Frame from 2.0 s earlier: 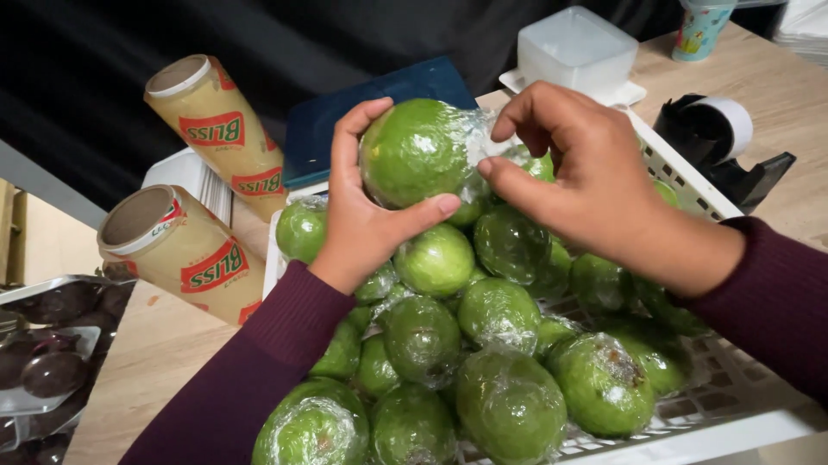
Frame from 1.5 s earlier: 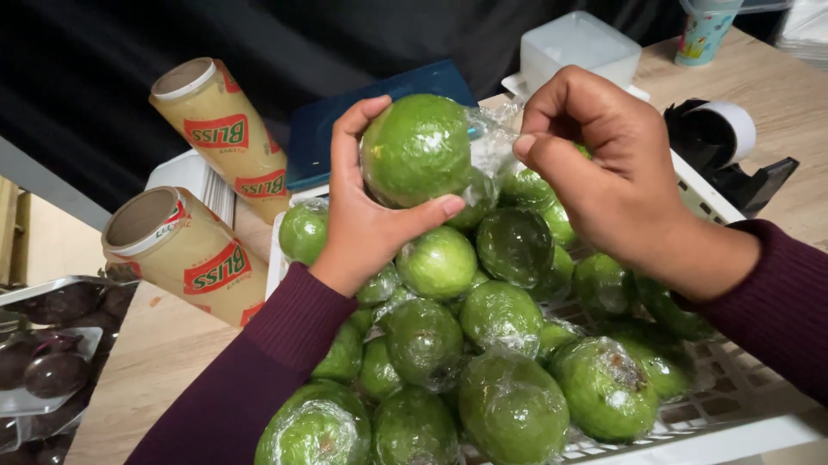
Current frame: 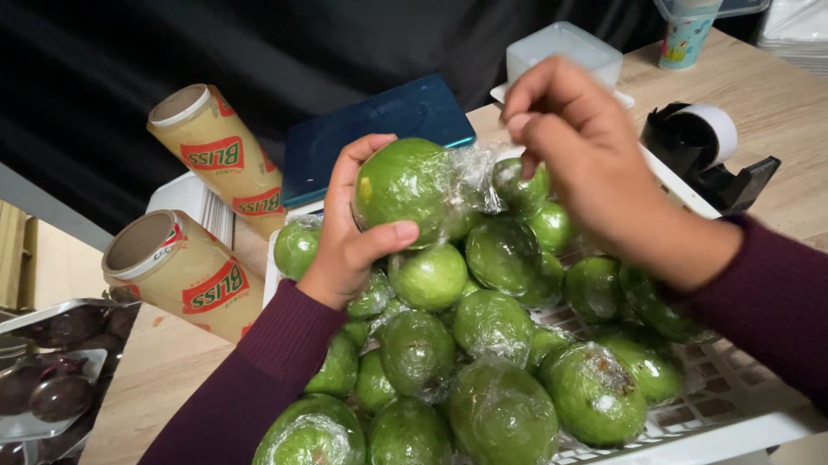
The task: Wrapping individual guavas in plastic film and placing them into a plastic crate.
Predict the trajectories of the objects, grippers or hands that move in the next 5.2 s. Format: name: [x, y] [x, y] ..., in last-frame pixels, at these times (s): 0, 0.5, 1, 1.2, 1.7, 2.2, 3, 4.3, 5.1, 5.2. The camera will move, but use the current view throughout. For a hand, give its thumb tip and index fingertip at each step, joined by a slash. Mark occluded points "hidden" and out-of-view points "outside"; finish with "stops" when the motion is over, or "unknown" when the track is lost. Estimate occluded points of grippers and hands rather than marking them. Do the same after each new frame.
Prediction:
green guava in plastic film: [406, 192] [420, 209] [411, 193] [409, 191] [446, 214] [483, 263] [464, 187] [504, 156] [507, 166] [508, 171]
left hand: [410, 228]/[391, 144] [429, 248]/[415, 159] [407, 222]/[401, 145] [403, 215]/[398, 145] [412, 209]/[440, 175] [497, 227]/[519, 212] [438, 126]/[460, 123] [440, 151]/[442, 168] [461, 193]/[434, 111] [466, 208]/[443, 85]
right hand: [515, 129]/[507, 123] [476, 199]/[449, 191] [525, 103]/[521, 103] [527, 103]/[525, 100] [463, 181]/[468, 184] [473, 195]/[465, 203] [452, 236]/[446, 142] [535, 96]/[464, 143] [532, 82]/[466, 163] [538, 67]/[468, 165]

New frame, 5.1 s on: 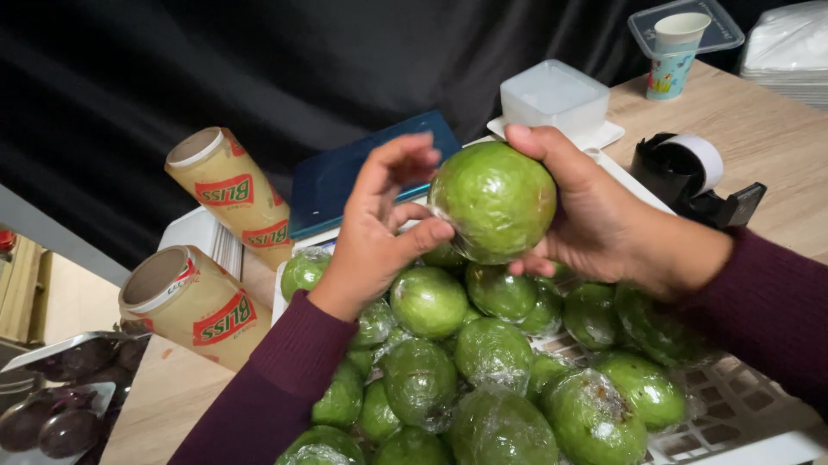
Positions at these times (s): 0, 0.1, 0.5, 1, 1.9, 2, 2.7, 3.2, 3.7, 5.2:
green guava in plastic film: [493, 201] [495, 205] [465, 203] [428, 198] [419, 193] [419, 193] [419, 192] [413, 183] [417, 193] [426, 209]
left hand: [450, 227]/[424, 154] [455, 242]/[432, 130] [451, 252]/[444, 164] [412, 206]/[438, 189] [401, 193]/[428, 183] [401, 193]/[427, 184] [398, 190]/[424, 181] [390, 187]/[419, 176] [394, 197]/[410, 168] [410, 220]/[413, 176]
right hand: [509, 128]/[457, 199] [515, 114]/[458, 200] [522, 111]/[506, 146] [748, 171]/[769, 173] [769, 173]/[777, 177] [781, 175]/[790, 182] [771, 205]/[776, 220] [778, 224]/[796, 239] [532, 205]/[503, 174] [452, 207]/[459, 168]

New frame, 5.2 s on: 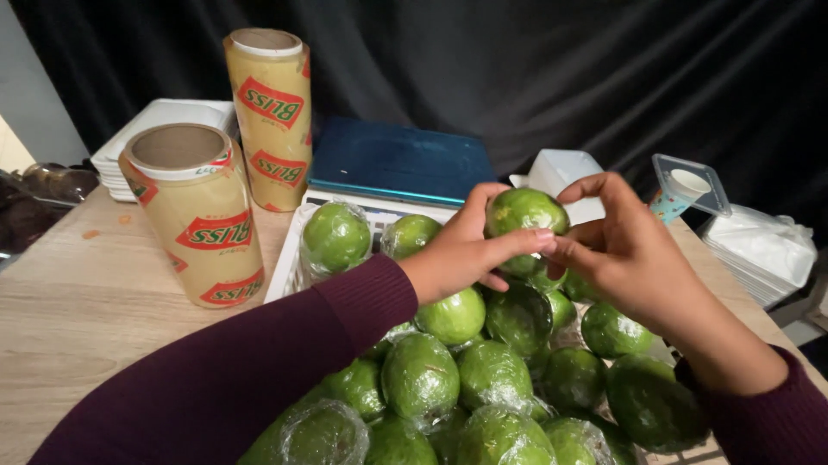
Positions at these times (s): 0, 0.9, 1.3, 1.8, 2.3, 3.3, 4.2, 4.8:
green guava in plastic film: [525, 229] [539, 249] [530, 217] [538, 237] [532, 250] [523, 244] [529, 241] [529, 226]
left hand: [547, 234]/[517, 194] [542, 337]/[562, 165] [533, 272]/[542, 155] [530, 285]/[564, 193] [523, 296]/[559, 209] [513, 291]/[548, 202] [515, 287]/[553, 198] [515, 274]/[557, 193]
right hand: [544, 238]/[566, 208] [539, 304]/[548, 200] [570, 243]/[573, 199] [602, 224]/[601, 226] [580, 236]/[589, 209] [566, 246]/[571, 245] [582, 247]/[579, 251] [562, 260]/[570, 273]

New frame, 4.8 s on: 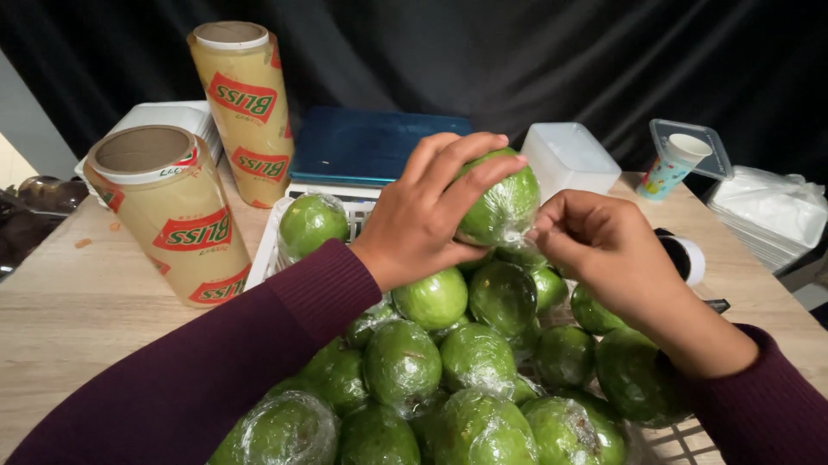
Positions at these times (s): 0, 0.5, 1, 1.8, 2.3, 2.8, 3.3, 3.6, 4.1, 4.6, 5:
green guava in plastic film: [497, 198] [497, 190] [496, 194] [496, 209] [488, 208] [487, 209] [482, 195] [487, 211] [486, 222] [485, 206] [522, 250]
left hand: [489, 249]/[517, 160] [493, 234]/[518, 161] [484, 239]/[519, 165] [480, 259]/[521, 171] [480, 252]/[512, 166] [480, 255]/[508, 168] [478, 240]/[497, 151] [478, 255]/[510, 170] [477, 265]/[511, 180] [486, 253]/[498, 163] [535, 266]/[525, 176]
right hand: [534, 230]/[541, 244] [551, 224]/[556, 225] [591, 197]/[594, 207] [564, 190]/[569, 192] [600, 176]/[538, 180] [536, 214]/[534, 211] [578, 197]/[595, 169] [547, 204]/[554, 185] [542, 200]/[555, 208] [541, 221]/[567, 159] [536, 206]/[539, 211]

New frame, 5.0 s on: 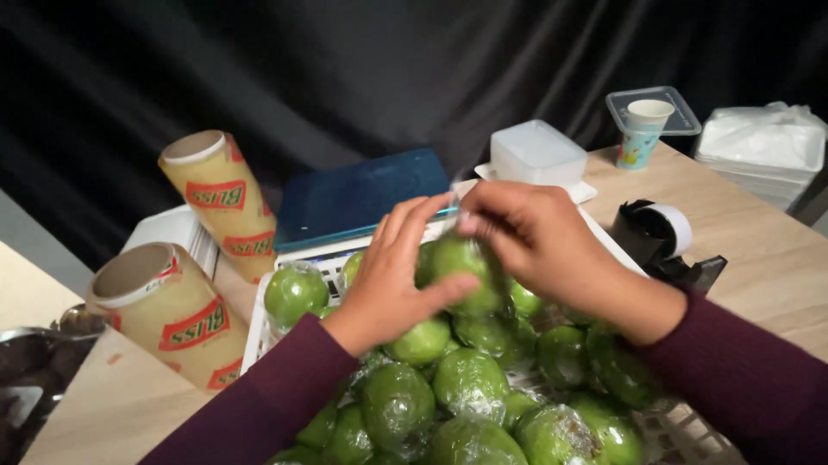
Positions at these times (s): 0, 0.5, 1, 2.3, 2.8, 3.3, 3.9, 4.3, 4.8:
green guava in plastic film: [463, 271] [477, 351] [432, 260] [475, 244] [473, 250] [476, 254] [450, 264] [424, 243] [426, 247]
left hand: [476, 283]/[452, 201] [478, 286]/[479, 317] [401, 210]/[425, 214] [463, 265]/[415, 278] [454, 269]/[430, 277] [458, 278]/[435, 281] [458, 321]/[440, 214] [418, 259]/[419, 220] [423, 267]/[427, 224]
right hand: [462, 228]/[467, 232] [442, 273]/[450, 286] [434, 310]/[404, 239] [480, 197]/[458, 239] [465, 204]/[463, 245] [466, 209]/[467, 239] [512, 193]/[512, 191] [702, 237]/[723, 256] [710, 241]/[718, 244]

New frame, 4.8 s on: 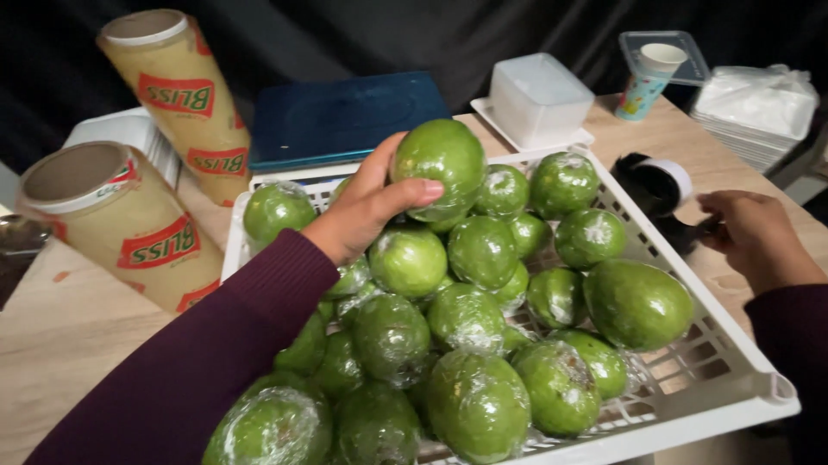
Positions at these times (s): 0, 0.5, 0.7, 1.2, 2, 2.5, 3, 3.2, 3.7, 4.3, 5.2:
green guava in plastic film: [437, 168] [440, 170] [438, 171] [423, 157] [413, 141] [429, 174] [434, 178] [437, 172] [448, 169] [462, 193] [464, 192]
left hand: [436, 188]/[437, 143] [435, 188]/[438, 143] [433, 189]/[435, 140] [414, 168]/[420, 135] [399, 137]/[407, 114] [424, 155]/[442, 142] [420, 173]/[440, 146] [441, 185]/[439, 144] [445, 200]/[448, 140] [481, 250]/[466, 151] [471, 251]/[460, 150]
right hand: [699, 195]/[706, 199] [723, 222]/[723, 223] [717, 226]/[726, 234] [698, 245]/[708, 246] [482, 174]/[461, 70] [462, 177]/[455, 137] [466, 179]/[468, 138] [472, 177]/[474, 137] [476, 182]/[495, 109] [459, 228]/[447, 152] [487, 224]/[503, 115]

